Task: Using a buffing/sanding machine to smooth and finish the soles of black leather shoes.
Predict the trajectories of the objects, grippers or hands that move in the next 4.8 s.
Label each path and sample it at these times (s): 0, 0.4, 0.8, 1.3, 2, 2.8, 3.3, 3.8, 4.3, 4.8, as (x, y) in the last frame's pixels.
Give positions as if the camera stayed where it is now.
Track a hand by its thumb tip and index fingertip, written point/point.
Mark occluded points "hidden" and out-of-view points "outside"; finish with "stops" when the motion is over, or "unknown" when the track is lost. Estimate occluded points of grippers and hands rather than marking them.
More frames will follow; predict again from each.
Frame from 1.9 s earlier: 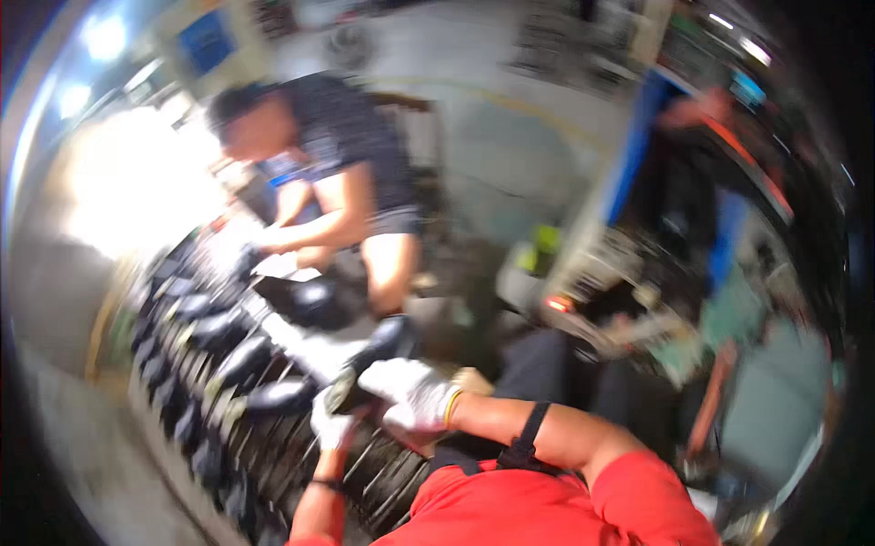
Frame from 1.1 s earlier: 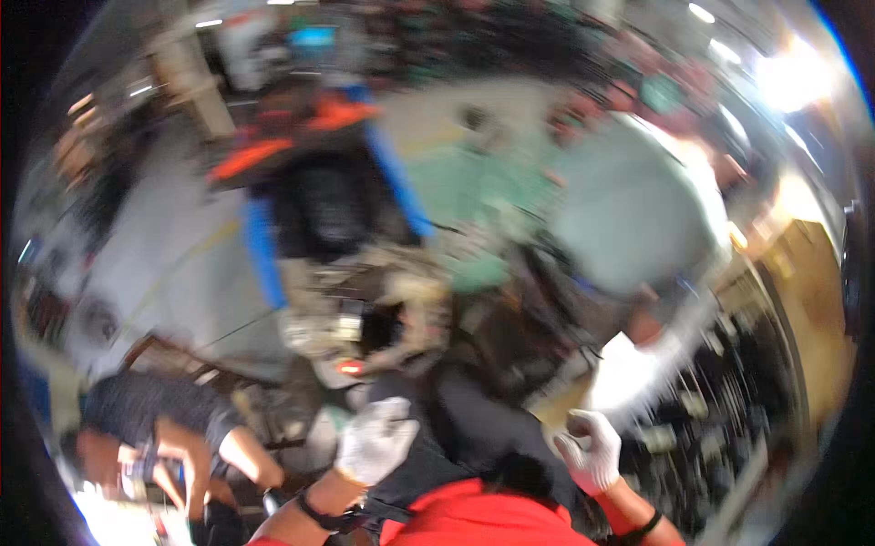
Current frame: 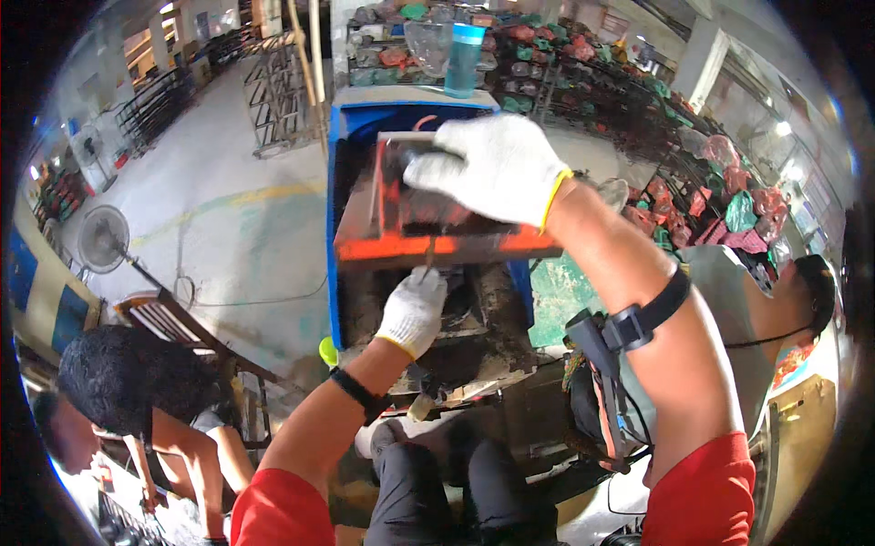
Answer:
orange press lid with black handle: (437, 205) (430, 235) (431, 251) (439, 260) (439, 260) (439, 260) (444, 243) (433, 247) stops
press locking lever with pale handle: (422, 404) (426, 394) (477, 387) (499, 369) (499, 369) (499, 369) (503, 381) (488, 376) stops
left hand: (433, 303)/(440, 285) (446, 409)/(425, 391) (492, 393)/(490, 385) (429, 441)/(436, 426) (449, 450)/(450, 440) (421, 471)/(414, 456) (510, 378)/(512, 372) (513, 377)/(513, 378) stops
right hand: (413, 171)/(438, 160) (421, 290)/(453, 277) (420, 345)/(446, 331) (511, 487)/(530, 463) outside (581, 541)/(596, 519) (439, 325)/(456, 312) (428, 331)/(449, 315) stops

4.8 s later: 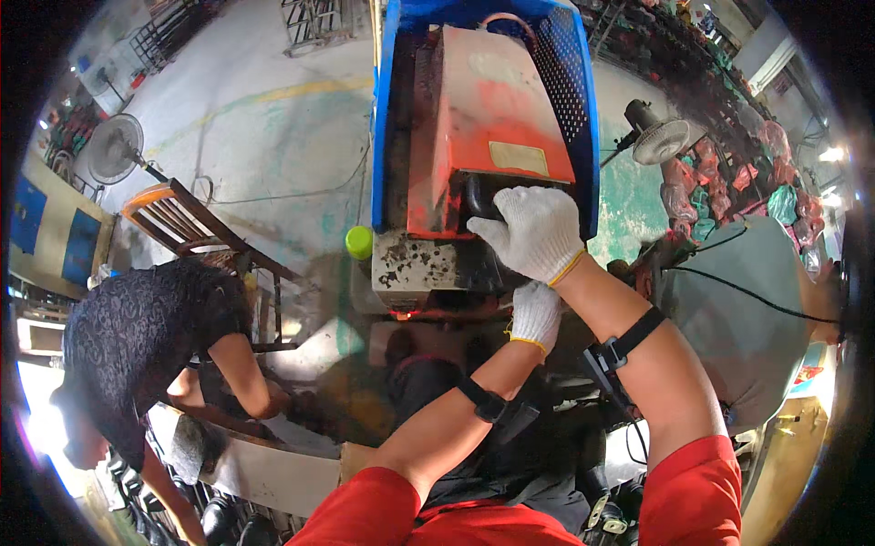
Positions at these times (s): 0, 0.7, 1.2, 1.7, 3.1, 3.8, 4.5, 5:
orange press lid with black handle: (495, 136) (480, 126) (511, 68) outside hidden (577, 0) (526, 40) (498, 143)
press locking lever with pale handle: (530, 289) (521, 282) (474, 307) (474, 307) (474, 307) (474, 307) (474, 307) (493, 299)
black leather shoe: hidden hidden (521, 160) (445, 129) hidden hidden hidden hidden
black leather shoe: hidden hidden hidden hidden (597, 471) (561, 202) (472, 136) hidden
left hand: (553, 301)/(552, 295) (534, 244)/(553, 240) (466, 260)/(458, 235) (434, 168)/(434, 142) (520, 368)/(531, 370) (535, 225)/(520, 179) (486, 153)/(447, 117) (502, 306)/(484, 309)
right hand: (472, 224)/(505, 214) (463, 221)/(493, 208) (516, 36)/(546, 32) outside (601, 485)/(609, 475) (599, 208)/(587, 200) outside (475, 235)/(506, 219)

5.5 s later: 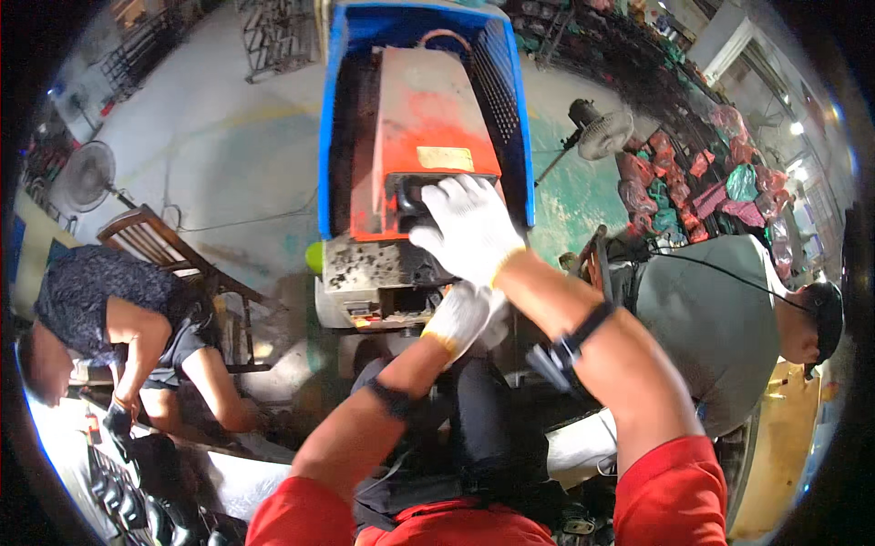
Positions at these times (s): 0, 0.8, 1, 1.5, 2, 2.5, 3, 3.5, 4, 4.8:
orange press lid with black handle: (427, 147) (412, 145) (412, 145) (412, 145) (412, 145) (425, 139) (442, 146) (438, 147) (455, 145) (441, 20)
press locking lever with pale handle: (472, 289) (509, 279) (509, 279) (509, 279) (509, 279) (509, 279) (488, 288) (482, 291) (448, 310) (418, 319)
black leather shoe: hidden (553, 513) (543, 512) outside (562, 480) hidden hidden hidden hidden hidden
left hand: (499, 297)/(502, 307) (348, 338)/(345, 337) (370, 332)/(368, 329) (379, 318)/(383, 310) (307, 363)/(303, 352) (489, 366)/(481, 352) (507, 281)/(503, 298) (503, 279)/(502, 290) (474, 288)/(474, 299) (439, 176)/(397, 144)
right hand: (415, 230)/(433, 205) (582, 537)/(563, 543) (557, 504)/(552, 516) outside/(588, 534) (560, 476)/(572, 459) (438, 207)/(450, 189) (418, 229)/(452, 217) (416, 231)/(450, 219) (426, 231)/(458, 222) outside

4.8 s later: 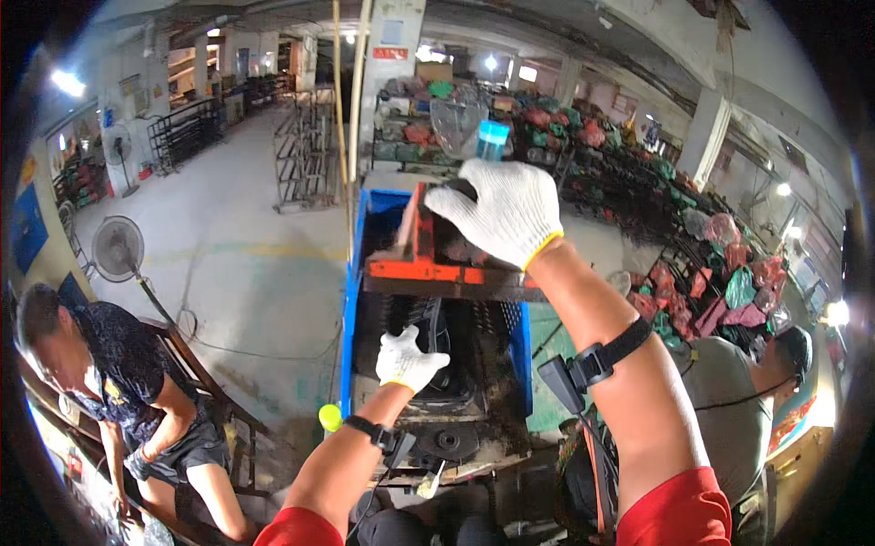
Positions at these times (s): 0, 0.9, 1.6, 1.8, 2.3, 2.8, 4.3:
orange press lid with black handle: (444, 243) (465, 234) stops
black leather shoe: (431, 334) outside outside outside outside hidden hidden
black mold pad with oval cutout: hidden (396, 427) (361, 384) (240, 423) (232, 462) (423, 398) (430, 331)
left hand: (443, 363)/(408, 331) outside outside outside unknown
right hand: (435, 194)/(471, 196) (408, 464)/(404, 424) (373, 379)/(373, 373) (250, 365)/(270, 390) (238, 450)/(249, 460) (447, 435)/(439, 430) (474, 473)/(476, 464)

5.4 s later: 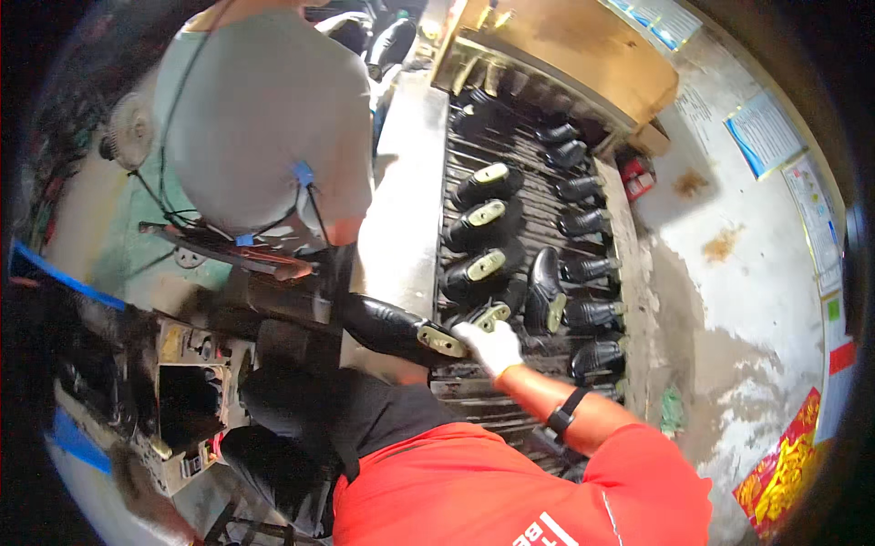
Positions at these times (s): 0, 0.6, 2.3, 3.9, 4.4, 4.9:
orange press lid with black handle: hidden hidden (37, 367) (74, 385) stops
black leather shoe: (403, 332) (368, 348) hidden hidden hidden hidden
black leather shoe: (545, 289) (545, 289) (545, 289) (545, 289) (546, 311) (553, 290)
left hand: (133, 463)/(117, 447) (314, 440)/(274, 395) (93, 379)/(88, 380) (255, 513)/(260, 511) (206, 477)/(217, 480) (189, 453)/(194, 452)
right hand: (458, 332)/(477, 328) (388, 346)/(368, 327) unknown

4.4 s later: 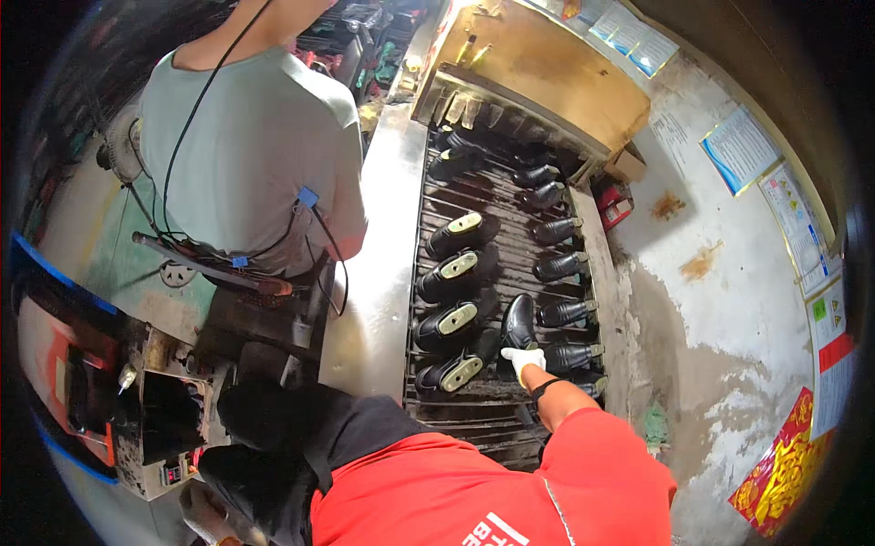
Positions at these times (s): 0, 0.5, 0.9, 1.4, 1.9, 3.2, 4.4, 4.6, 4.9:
orange press lid with black handle: (66, 382) (66, 382) (66, 382) (66, 382) (66, 382) (47, 382) hidden hidden hidden
press locking lever with pale handle: (127, 377) (127, 377) (127, 377) (127, 377) (127, 377) (131, 436) (134, 419) stops
black leather shoe: (454, 373) (454, 373) (449, 371) (476, 380) (410, 349) hidden hidden hidden (326, 376)
black leather shoe: (520, 330) (526, 311) (530, 321) (530, 321) hidden hidden hidden hidden hidden
left hand: (186, 484)/(198, 488) (170, 461)/(175, 461) (187, 468)/(191, 469) (181, 471)/(187, 474) (198, 443)/(199, 442) (158, 419)/(169, 431) outside outside (269, 529)/(264, 520)
right hand: (504, 354)/(534, 355) (524, 325)/(544, 323) (454, 344)/(485, 350) (483, 370)/(484, 373) (428, 368)/(427, 334) (93, 385)/(86, 366) (55, 360)/(34, 348) (124, 463)/(105, 458) (328, 379)/(319, 348)

